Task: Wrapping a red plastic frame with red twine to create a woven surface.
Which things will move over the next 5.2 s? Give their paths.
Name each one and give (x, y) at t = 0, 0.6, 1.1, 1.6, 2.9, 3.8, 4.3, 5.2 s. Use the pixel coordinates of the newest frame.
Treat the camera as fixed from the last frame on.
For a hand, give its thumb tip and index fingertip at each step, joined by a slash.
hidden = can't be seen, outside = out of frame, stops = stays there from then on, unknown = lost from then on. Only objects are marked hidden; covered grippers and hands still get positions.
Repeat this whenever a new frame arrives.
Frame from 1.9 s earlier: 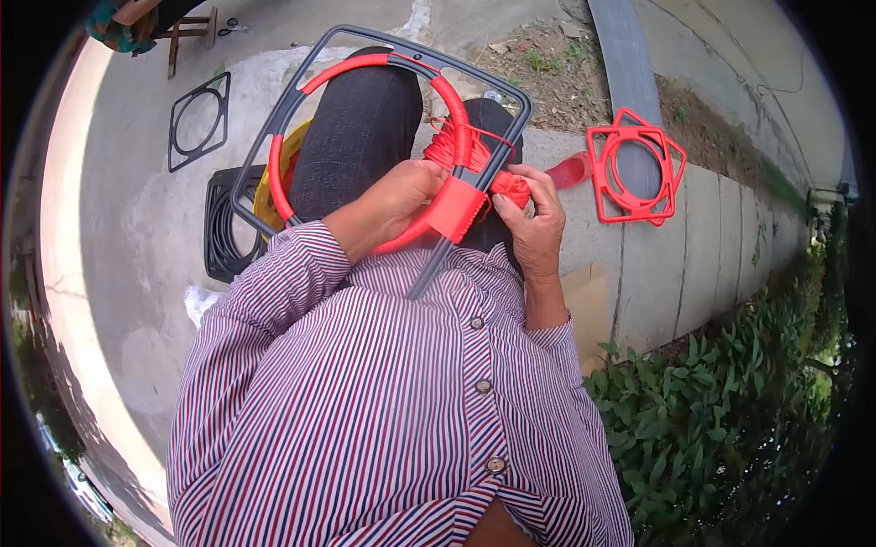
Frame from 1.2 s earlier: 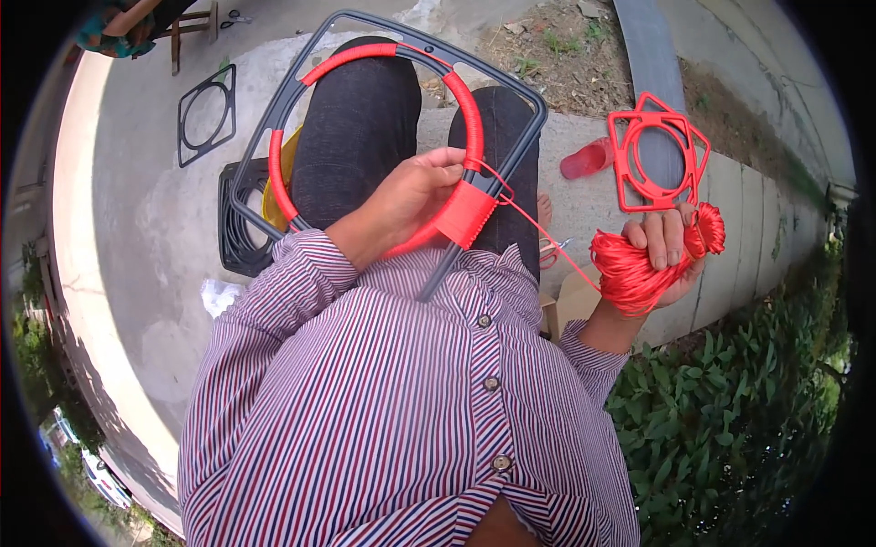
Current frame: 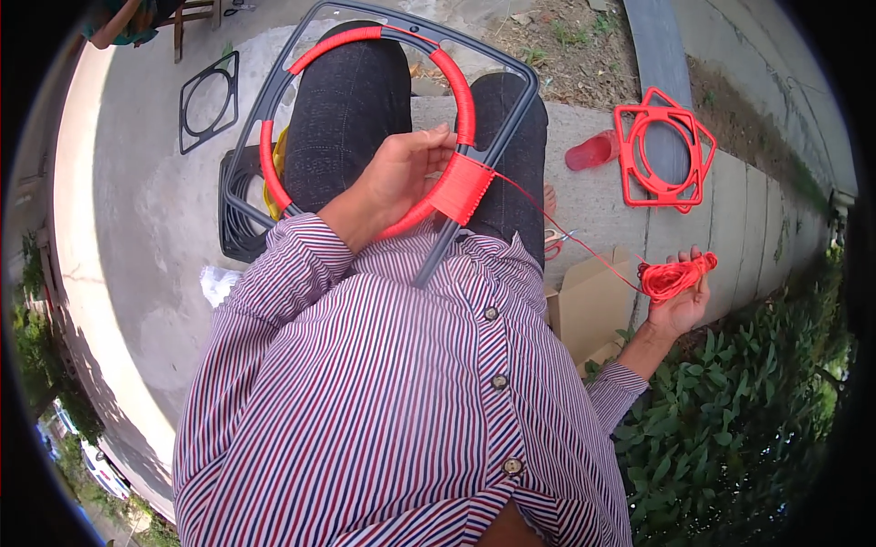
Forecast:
bundle of red twine: (675, 276) (476, 157) (565, 195) (615, 253) (582, 214) (533, 178) (597, 249) (683, 309)
left hand: (441, 126)/(465, 145) (440, 134)/(449, 128) (446, 132)/(456, 132) (456, 147)/(485, 134) (460, 145)/(481, 150) (460, 179)/(477, 171) (474, 176)/(487, 166) (463, 130)/(487, 149)
right hand: (702, 272)/(695, 248) (547, 158)/(571, 122) (571, 199)/(577, 189) (637, 226)/(630, 217) (591, 186)/(600, 168) (561, 218)/(558, 190) (613, 219)/(619, 202) (713, 306)/(710, 296)

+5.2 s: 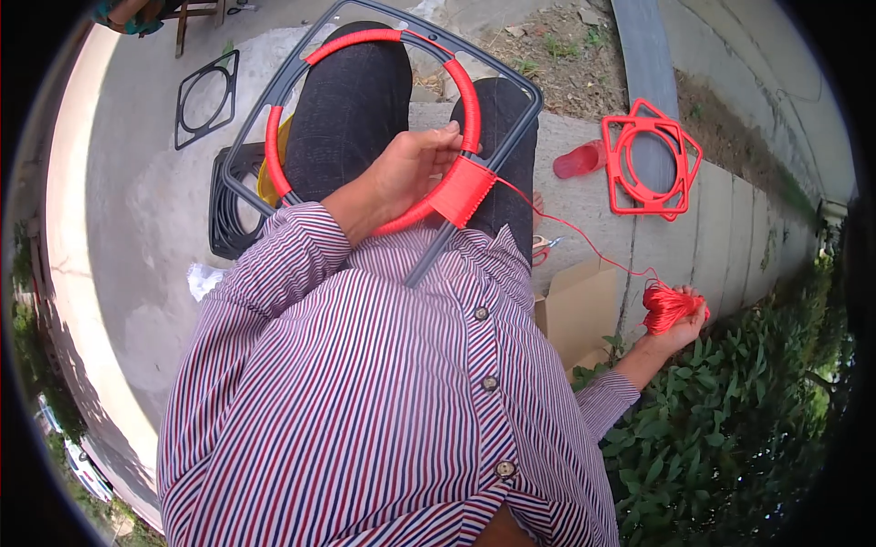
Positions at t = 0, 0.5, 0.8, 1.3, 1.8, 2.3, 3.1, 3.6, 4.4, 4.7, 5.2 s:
bundle of red twine: (671, 306) (498, 220) (471, 151) (565, 267) (547, 230) (589, 285) (511, 145) (447, 130) (530, 223) (552, 246) (668, 285)
left hand: (455, 128)/(477, 148) (459, 147)/(478, 152) (451, 143)/(453, 114) (447, 138)/(457, 134) (454, 158)/(490, 147) (454, 155)/(479, 153) (443, 123)/(456, 114) (461, 176)/(480, 159) (463, 172)/(470, 166) (464, 173)/(471, 168) (464, 142)/(478, 154)
right hand: (700, 301)/(697, 292) (511, 183)/(524, 138) (460, 171)/(475, 119) (555, 259)/(555, 254) (542, 206)/(536, 192) (605, 254)/(600, 259) (520, 161)/(533, 125) (486, 192)/(498, 168) (509, 202)/(517, 188) (564, 213)/(573, 196) (692, 287)/(690, 277)

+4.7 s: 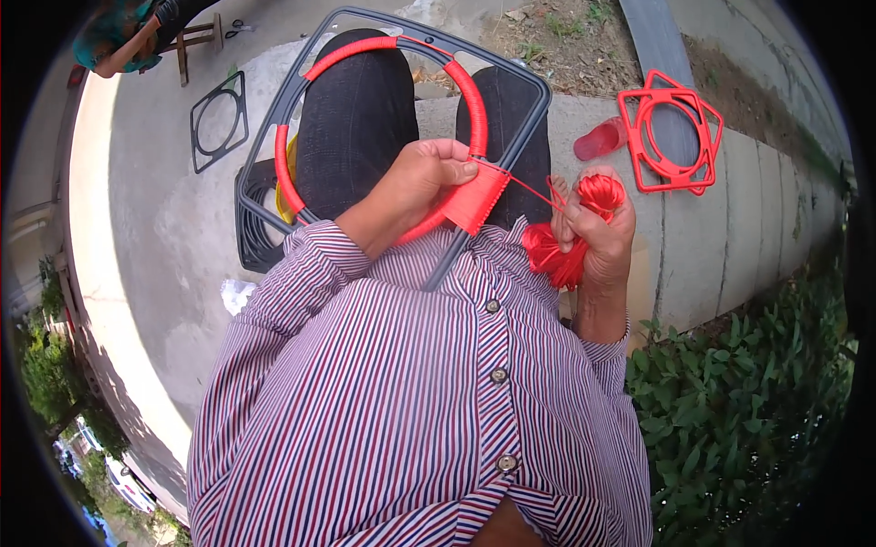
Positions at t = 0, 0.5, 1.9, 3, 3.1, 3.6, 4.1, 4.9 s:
bundle of red twine: (569, 235) (698, 267) (623, 217) (560, 239) (556, 240) (571, 236) (623, 226) (446, 127)
left hand: (475, 167)/(481, 162) (470, 136)/(487, 146) (462, 135)/(466, 133) (469, 167)/(490, 163) (468, 170)/(488, 165) (464, 147)/(483, 141) (461, 141)/(483, 138) (470, 167)/(486, 149)
right hand: (580, 200)/(587, 181) (723, 268)/(720, 257) (669, 207)/(652, 197) (545, 210)/(547, 224) (540, 214)/(543, 227) (572, 205)/(568, 210) (646, 210)/(641, 199) (490, 176)/(508, 142)

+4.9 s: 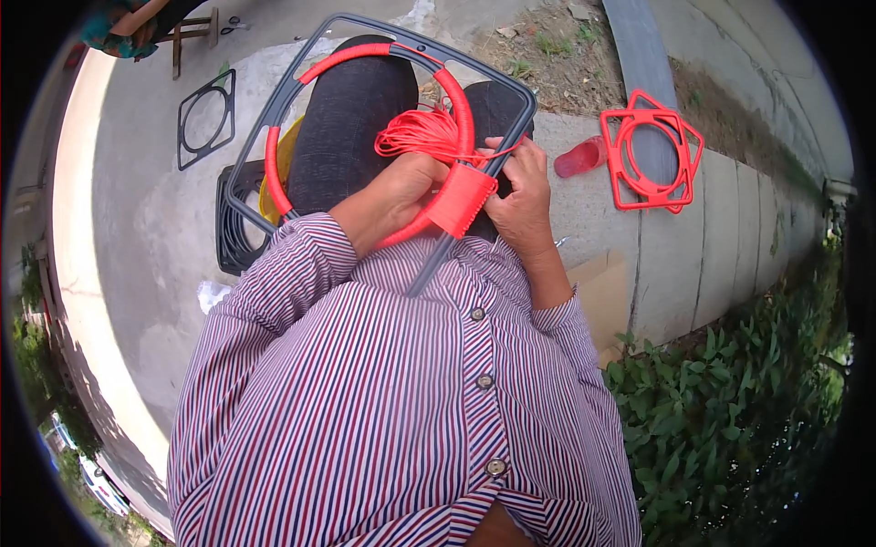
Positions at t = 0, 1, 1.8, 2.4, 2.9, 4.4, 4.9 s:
bundle of red twine: (431, 139) (558, 215) (598, 259) (468, 155) (512, 228) (549, 240) (547, 241)
left hand: (453, 179)/(469, 162) (456, 176)/(458, 169) (444, 132)/(467, 148) (435, 140)/(434, 130) (431, 138)/(436, 133) (454, 162)/(473, 158) (457, 165)/(476, 158)
right hand: (472, 189)/(491, 156) (542, 193)/(548, 185) (619, 250)/(596, 218) (517, 160)/(539, 119) (538, 229)/(548, 223) (549, 209)/(553, 199) (545, 208)/(547, 195)

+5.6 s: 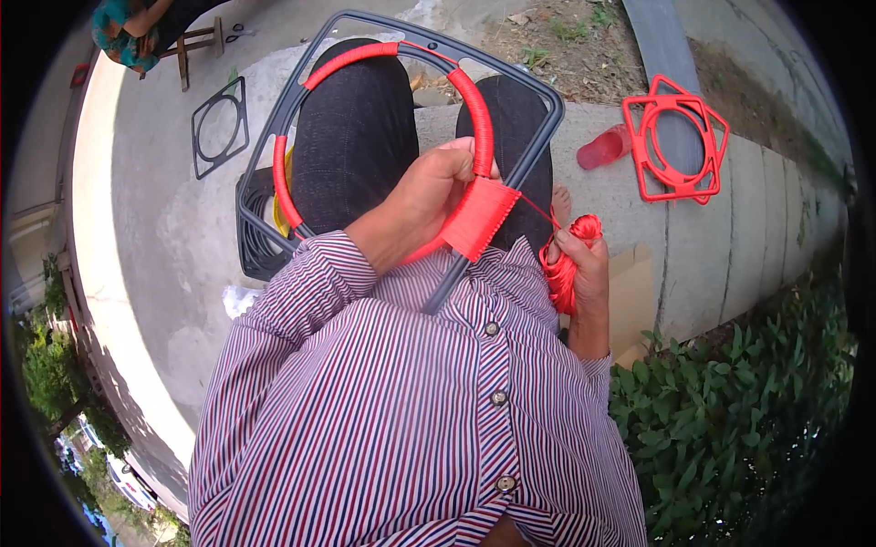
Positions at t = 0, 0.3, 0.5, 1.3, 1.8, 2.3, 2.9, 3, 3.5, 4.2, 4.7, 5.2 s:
dark frame with red-wrapped ring: (387, 153) (385, 154) (372, 152) (382, 155) (384, 151) (378, 154) (378, 154) (377, 156) (386, 153) (393, 134) (94, 189) (82, 211)
bundle of red twine: (569, 264) (567, 263) (576, 269) (467, 156) (448, 139) (664, 295) (559, 237) (558, 237) (588, 266) (598, 252) (575, 272) (574, 302)
left hand: (472, 176)/(492, 164) (468, 175)/(488, 160) (450, 159)/(470, 144) (444, 150)/(450, 115) (477, 179)/(494, 160) (465, 146)/(483, 153) (456, 160)/(476, 156) (458, 164)/(477, 159) (490, 197)/(499, 170) (526, 255)/(517, 158) (332, 505)/(313, 49) (231, 501)/(283, 26)
right hand: (562, 233)/(563, 242) (562, 234)/(564, 241) (585, 235)/(577, 238) (477, 165)/(472, 129) (491, 193)/(501, 157) (695, 276)/(679, 245) (550, 200)/(558, 190) (554, 201)/(562, 189) (585, 243)/(596, 223) (623, 212)/(627, 208) (592, 230)/(599, 214) (588, 263)/(598, 242)

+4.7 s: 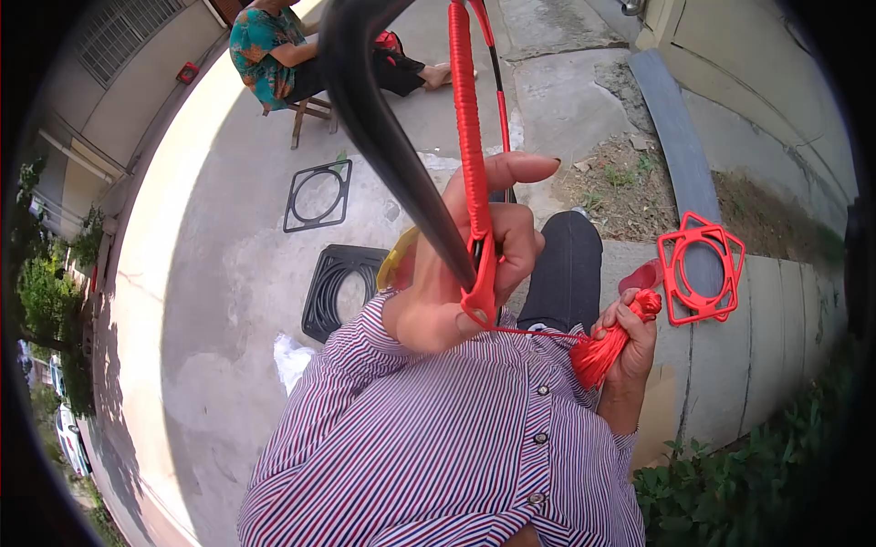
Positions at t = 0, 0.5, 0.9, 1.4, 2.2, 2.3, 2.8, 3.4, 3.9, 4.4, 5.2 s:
dark frame with red-wrapped ring: (458, 144) (467, 145) (457, 239) (450, 236) (465, 232) (464, 232) (453, 232) (461, 233) (460, 237) (461, 233) (452, 234)
bundle of red twine: (610, 341) (611, 356) (655, 360) (703, 365) (553, 216) (558, 212) (669, 344) (580, 325) (626, 260) (553, 195) (688, 329)
left hand: (518, 323)/(534, 153) (479, 284)/(527, 140) (532, 238)/(533, 236) (530, 240)/(532, 251) (550, 255)/(546, 259) (548, 252)/(545, 257) (535, 241)/(533, 244) (542, 237)/(542, 242) (527, 238)/(534, 238) (528, 231)/(541, 222) (540, 249)/(541, 256)
right hand: (623, 307)/(628, 296) (620, 324)/(627, 310) (679, 330)/(678, 331) (729, 352)/(724, 342) (552, 220)/(565, 189) (559, 215)/(569, 194) (685, 328)/(677, 324) (573, 319)/(578, 315) (632, 242)/(633, 230) (591, 227)/(612, 202) (717, 295)/(699, 275)

